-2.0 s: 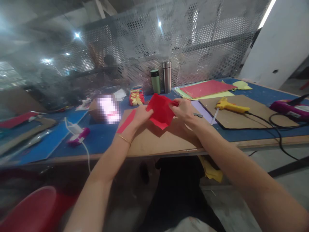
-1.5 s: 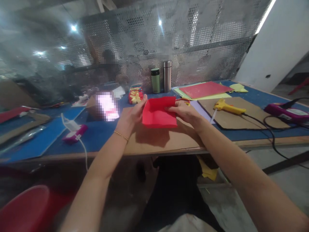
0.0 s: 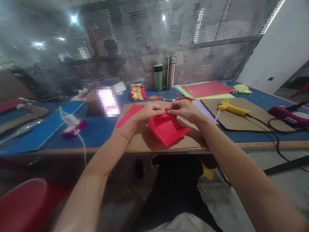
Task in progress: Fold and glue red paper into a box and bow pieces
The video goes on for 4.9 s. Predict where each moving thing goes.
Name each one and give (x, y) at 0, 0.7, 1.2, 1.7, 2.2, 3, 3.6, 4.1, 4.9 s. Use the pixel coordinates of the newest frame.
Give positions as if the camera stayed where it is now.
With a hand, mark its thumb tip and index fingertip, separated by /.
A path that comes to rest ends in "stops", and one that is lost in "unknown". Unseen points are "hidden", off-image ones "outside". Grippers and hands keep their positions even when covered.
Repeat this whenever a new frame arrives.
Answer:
red folded paper box: (167, 129) (167, 130) (165, 130) (165, 131) (164, 132) (164, 132) (164, 132) (166, 134) (168, 136)
left hand: (166, 113)/(163, 116) (164, 115)/(159, 117) (162, 115)/(157, 116) (161, 115)/(157, 117) (164, 117)/(157, 117) (160, 118)/(158, 119) (162, 118)/(157, 118) (163, 118)/(160, 119) (166, 119)/(157, 120)
right hand: (164, 114)/(170, 113) (164, 113)/(167, 113) (165, 115)/(166, 116) (164, 116)/(164, 118) (165, 117)/(164, 118) (166, 116)/(170, 119) (165, 116)/(171, 119) (165, 117)/(170, 119) (162, 119)/(169, 123)

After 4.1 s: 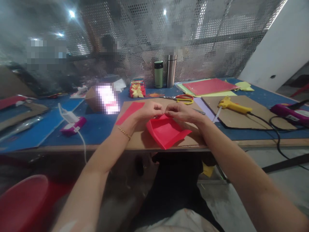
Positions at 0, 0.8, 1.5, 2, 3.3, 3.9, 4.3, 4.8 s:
red folded paper box: (167, 131) (168, 134) (168, 132) (165, 131) (164, 110) (166, 122) (165, 122) (167, 124)
left hand: (163, 115)/(160, 117) (166, 117)/(157, 118) (168, 115)/(159, 118) (168, 115)/(158, 116) (160, 98)/(158, 101) (166, 107)/(163, 109) (164, 107)/(162, 108) (164, 110)/(162, 111)
right hand: (166, 115)/(171, 117) (163, 117)/(170, 121) (163, 116)/(171, 120) (163, 115)/(172, 120) (168, 99)/(175, 106) (163, 110)/(169, 114) (163, 109)/(167, 109) (163, 109)/(167, 108)

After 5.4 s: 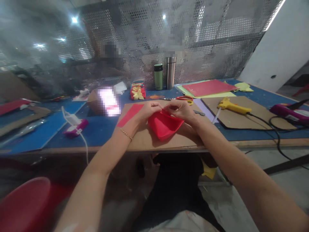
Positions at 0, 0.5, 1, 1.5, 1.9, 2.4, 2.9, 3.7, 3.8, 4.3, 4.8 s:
right hand: (162, 111)/(164, 113) (167, 112)/(162, 114) (164, 109)/(164, 112) (162, 110)/(170, 115) (162, 110)/(170, 114) stops

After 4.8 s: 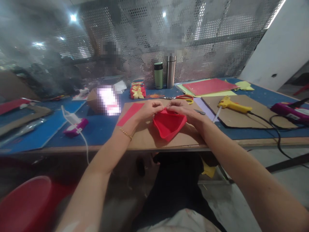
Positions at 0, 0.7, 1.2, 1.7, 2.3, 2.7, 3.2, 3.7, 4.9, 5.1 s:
red folded paper box: (169, 124) (169, 126) (168, 126) (168, 128) (169, 108) (167, 108) (166, 109) (165, 110) (170, 116) (168, 120)
left hand: (165, 109)/(160, 113) (164, 111)/(160, 114) (165, 110)/(160, 113) (166, 112)/(160, 115) (164, 100)/(160, 103) (161, 103)/(156, 106) (161, 104)/(153, 105) (162, 105)/(155, 106) (164, 101)/(162, 106) (164, 102)/(163, 106)
right hand: (166, 109)/(169, 111) (164, 109)/(170, 112) (163, 107)/(170, 111) (166, 113)/(170, 113) (174, 94)/(178, 99) (172, 96)/(175, 101) (173, 100)/(174, 100) (171, 99)/(173, 101) (169, 102)/(174, 105) (165, 106)/(171, 110)

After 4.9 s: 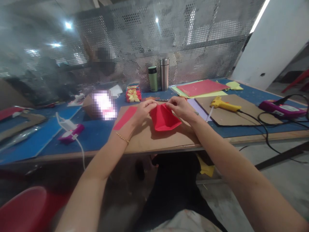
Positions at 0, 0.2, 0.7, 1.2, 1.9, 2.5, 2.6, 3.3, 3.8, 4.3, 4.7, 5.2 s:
red folded paper box: (165, 118) (163, 122) (161, 126) (159, 126) (159, 127) (158, 128) (159, 128) (159, 129) (161, 125) (164, 113) stops
left hand: (158, 104)/(157, 109) (159, 105)/(158, 109) (160, 110)/(157, 112) (160, 110)/(157, 113) (160, 111)/(157, 113) (158, 113)/(157, 114) (158, 112)/(158, 113) (160, 113)/(156, 115) (151, 95)/(156, 108) (157, 102)/(154, 108) (155, 106)/(152, 110) (155, 107)/(155, 109)
right hand: (164, 105)/(169, 108) (160, 109)/(166, 112) (155, 112)/(162, 109) (159, 107)/(165, 112) (163, 113)/(166, 114) (159, 114)/(164, 116) (160, 114)/(164, 115) (162, 115)/(164, 116) (158, 109)/(164, 114) (166, 100)/(171, 104) (165, 103)/(170, 107) (167, 97)/(171, 105)

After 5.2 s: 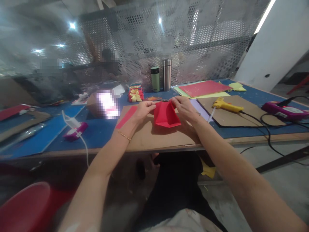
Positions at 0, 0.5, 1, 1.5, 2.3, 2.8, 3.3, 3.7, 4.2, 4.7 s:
left hand: (157, 107)/(157, 108) (160, 104)/(162, 102) (162, 105)/(163, 108) (160, 104)/(162, 105) (162, 104)/(161, 106) (162, 106)/(161, 106) (162, 106)/(162, 106) (162, 107)/(162, 106) stops
right hand: (169, 97)/(173, 105) (163, 102)/(166, 105) (165, 103)/(166, 104) (164, 107)/(162, 106) (164, 108)/(162, 108) (162, 108)/(162, 109) (163, 107)/(163, 109) (163, 108)/(163, 101) stops

